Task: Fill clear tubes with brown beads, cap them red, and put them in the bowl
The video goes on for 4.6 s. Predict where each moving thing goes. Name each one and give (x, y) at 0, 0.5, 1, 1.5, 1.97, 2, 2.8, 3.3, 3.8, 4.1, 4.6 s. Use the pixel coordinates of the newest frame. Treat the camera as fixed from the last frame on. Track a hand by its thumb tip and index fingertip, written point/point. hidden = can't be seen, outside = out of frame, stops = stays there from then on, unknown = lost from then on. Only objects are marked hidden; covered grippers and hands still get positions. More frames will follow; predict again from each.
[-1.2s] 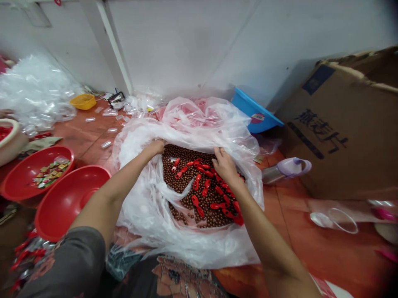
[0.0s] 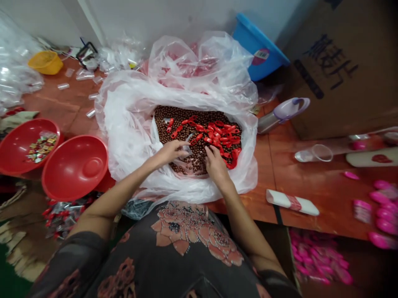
clear plastic tube: (185, 150) (196, 151) (204, 145) (205, 151) (196, 149) (197, 149) (198, 155) (196, 162) (196, 165) (196, 167) (194, 170)
red tube cap: hidden hidden hidden hidden hidden hidden (216, 151) (201, 154) (200, 157) (197, 158) (196, 161)
left hand: (187, 153)/(189, 145) (200, 153)/(198, 152) (209, 149)/(208, 142) (208, 153)/(206, 148) (198, 154)/(196, 146) (198, 154)/(196, 146) (198, 164)/(199, 152) (197, 170)/(199, 156) (199, 173)/(201, 159) (199, 176)/(200, 163) (193, 156)/(202, 161)
right hand: (207, 158)/(203, 148) (208, 174)/(202, 174) (207, 173)/(201, 172) (220, 164)/(214, 160) (217, 149)/(217, 144) (216, 149)/(216, 144) (214, 153)/(214, 145) (206, 158)/(201, 149) (200, 166)/(200, 149) (192, 179)/(195, 155) (190, 182)/(192, 161)

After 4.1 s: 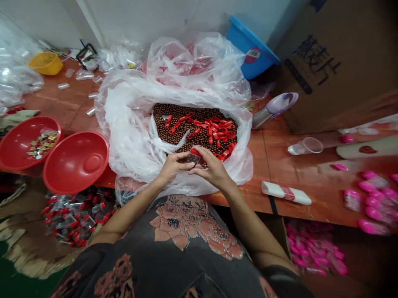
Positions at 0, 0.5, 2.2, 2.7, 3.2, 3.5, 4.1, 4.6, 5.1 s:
clear plastic tube: (193, 161) (192, 164) (86, 146) (89, 159) stops
red tube cap: (195, 152) (194, 156) hidden (98, 154) stops
clear plastic tube: hidden hidden hidden hidden hidden hidden (193, 147) (196, 141) (205, 132)
red tube cap: hidden hidden hidden hidden hidden (217, 142) (209, 150) (212, 150) (212, 153)
left hand: (196, 166)/(197, 155) (190, 147)/(198, 154) (70, 132)/(87, 136) (137, 115)/(143, 115) (150, 122)/(152, 121) (154, 117)/(157, 115) (198, 146)/(194, 137) (199, 141)/(197, 135) (207, 137)/(205, 129)
right hand: (190, 170)/(192, 146) (188, 173)/(190, 153) (185, 167)/(182, 153) (189, 151)/(184, 148) (192, 141)/(191, 139) (214, 143)/(217, 141) (208, 151)/(208, 145) (210, 152)/(210, 146) (209, 153)/(211, 149)

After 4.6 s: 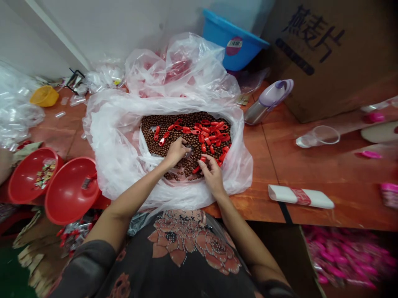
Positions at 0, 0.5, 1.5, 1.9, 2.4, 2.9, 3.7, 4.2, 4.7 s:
clear plastic tube: (187, 150) (195, 140) (189, 164) (189, 171) (190, 175) (189, 174) (182, 174) (169, 163) (169, 169)
red tube cap: (203, 159) (204, 162) (198, 159) (194, 163) (192, 164) (192, 164) (182, 164) (167, 153) (168, 158)
left hand: (190, 150)/(187, 143) (197, 145)/(194, 136) (188, 177)/(192, 166) (186, 180)/(189, 171) (183, 180)/(185, 173) (183, 183)/(186, 173) (165, 159)/(183, 159) (150, 155)/(167, 151) (151, 163)/(167, 153)
right hand: (201, 162)/(201, 155) (200, 163)/(202, 158) (193, 169)/(194, 158) (181, 184)/(181, 163) (180, 187)/(179, 165) (180, 186)/(180, 168) (171, 188)/(170, 168) (185, 159)/(182, 152) (176, 167)/(177, 150)

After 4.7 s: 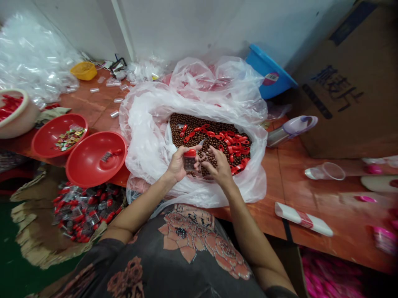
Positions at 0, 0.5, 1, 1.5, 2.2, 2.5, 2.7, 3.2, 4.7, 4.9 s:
clear plastic tube: (190, 163) (191, 168) (146, 161) (100, 153) stops
red tube cap: (190, 153) (192, 160) (148, 154) (103, 148) stops
clear plastic tube: hidden hidden hidden hidden (210, 149) (212, 148) (216, 143) (221, 138) (227, 152) (220, 157)
left hand: (189, 148)/(202, 145) (190, 152)/(194, 146) (126, 116)/(130, 114) unknown
right hand: (203, 160)/(207, 146) (187, 176)/(191, 153) (198, 165)/(194, 156) (216, 163)/(211, 157) (222, 154)/(220, 151) (224, 161)/(221, 160) (223, 161)/(220, 161) (223, 161)/(220, 159) (241, 159)/(240, 152) (236, 159)/(235, 152)

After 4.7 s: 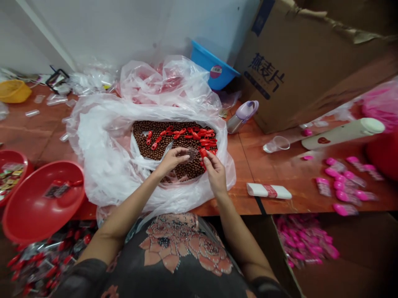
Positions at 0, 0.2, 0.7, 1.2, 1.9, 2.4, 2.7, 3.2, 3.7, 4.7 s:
clear plastic tube: (192, 154) (186, 161) (184, 169) (182, 172) (178, 181) (177, 180) (177, 184) (162, 181) (140, 188) (69, 201)
red tube cap: (204, 152) (198, 153) (191, 164) (184, 166) (178, 174) (177, 172) (176, 176) (159, 173) (134, 182) (75, 196)
left hand: (191, 157)/(191, 152) (186, 166)/(186, 160) (181, 174)/(183, 168) (179, 176)/(181, 169) (175, 166)/(181, 170) (170, 164)/(184, 166) (174, 168)/(179, 163) (153, 168)/(163, 162) (113, 179)/(129, 170) (132, 195)/(132, 186)
right hand: (204, 158)/(203, 150) (199, 159)/(198, 152) (195, 168)/(188, 156) (179, 181)/(182, 160) (176, 187)/(177, 169) (170, 188)/(174, 166) (169, 191)/(172, 170) (158, 193)/(156, 173) (138, 199)/(132, 178) (163, 213)/(155, 195)

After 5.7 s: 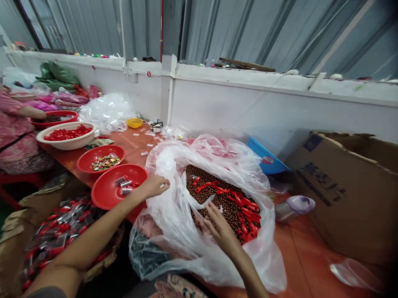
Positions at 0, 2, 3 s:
white plastic bag of brown beads: (208, 211) (180, 157) (197, 159)
handful of clear plastic tubes: hidden (179, 127) (193, 149)
left hand: (168, 186)/(170, 186) (178, 122)/(178, 124) (180, 136)/(180, 138)

